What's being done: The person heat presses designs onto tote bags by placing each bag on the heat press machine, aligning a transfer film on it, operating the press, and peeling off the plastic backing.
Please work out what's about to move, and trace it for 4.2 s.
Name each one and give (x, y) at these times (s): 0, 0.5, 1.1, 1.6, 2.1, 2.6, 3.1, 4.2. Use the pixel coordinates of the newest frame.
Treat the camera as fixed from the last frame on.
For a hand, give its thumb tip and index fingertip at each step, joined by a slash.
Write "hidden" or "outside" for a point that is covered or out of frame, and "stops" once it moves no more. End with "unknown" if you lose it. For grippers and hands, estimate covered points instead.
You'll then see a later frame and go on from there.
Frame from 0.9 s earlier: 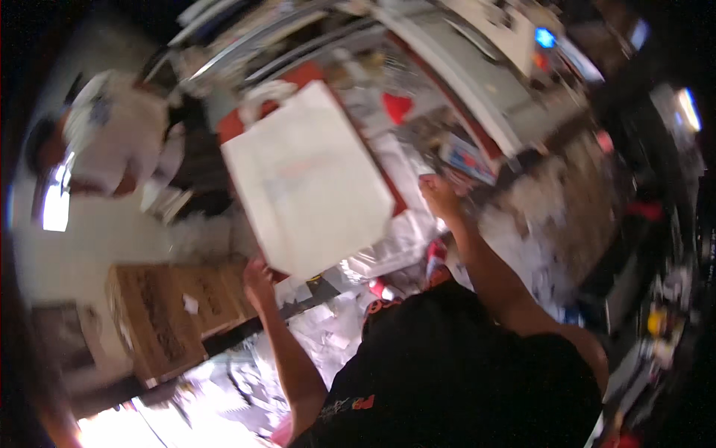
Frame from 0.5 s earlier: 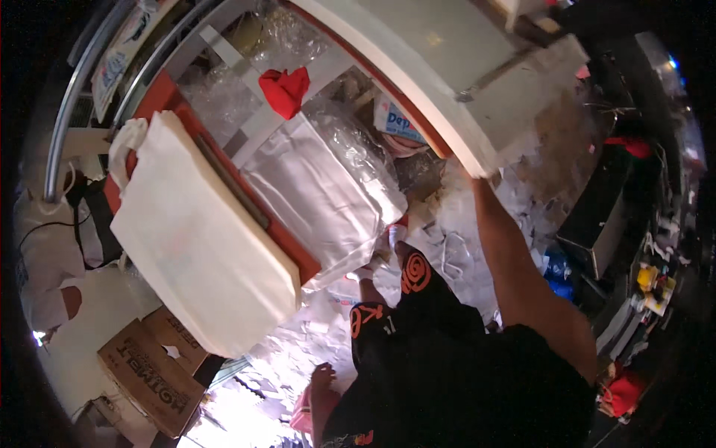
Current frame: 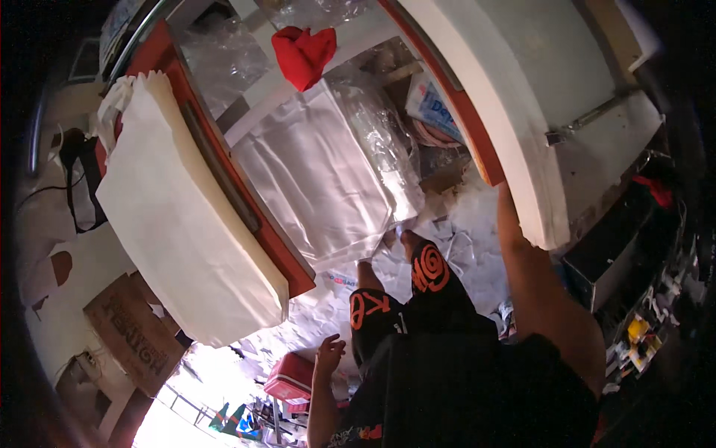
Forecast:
DepED logo transfer film: hidden hidden (351, 353) (179, 282) (142, 294) (144, 281) stops
left hand: (342, 342)/(338, 336) (323, 328)/(324, 324) (362, 345)/(345, 314) (156, 325)/(149, 313) (172, 284)/(158, 274) (184, 272)/(162, 258) (182, 272)/(159, 258) (269, 343)/(265, 339)
right hand: (494, 149)/(495, 156) (487, 134)/(489, 140) (401, 314)/(396, 310) (220, 193)/(229, 179) (195, 210)/(183, 183) (210, 233)/(199, 200) (212, 228)/(200, 190) (630, 67)/(651, 53)

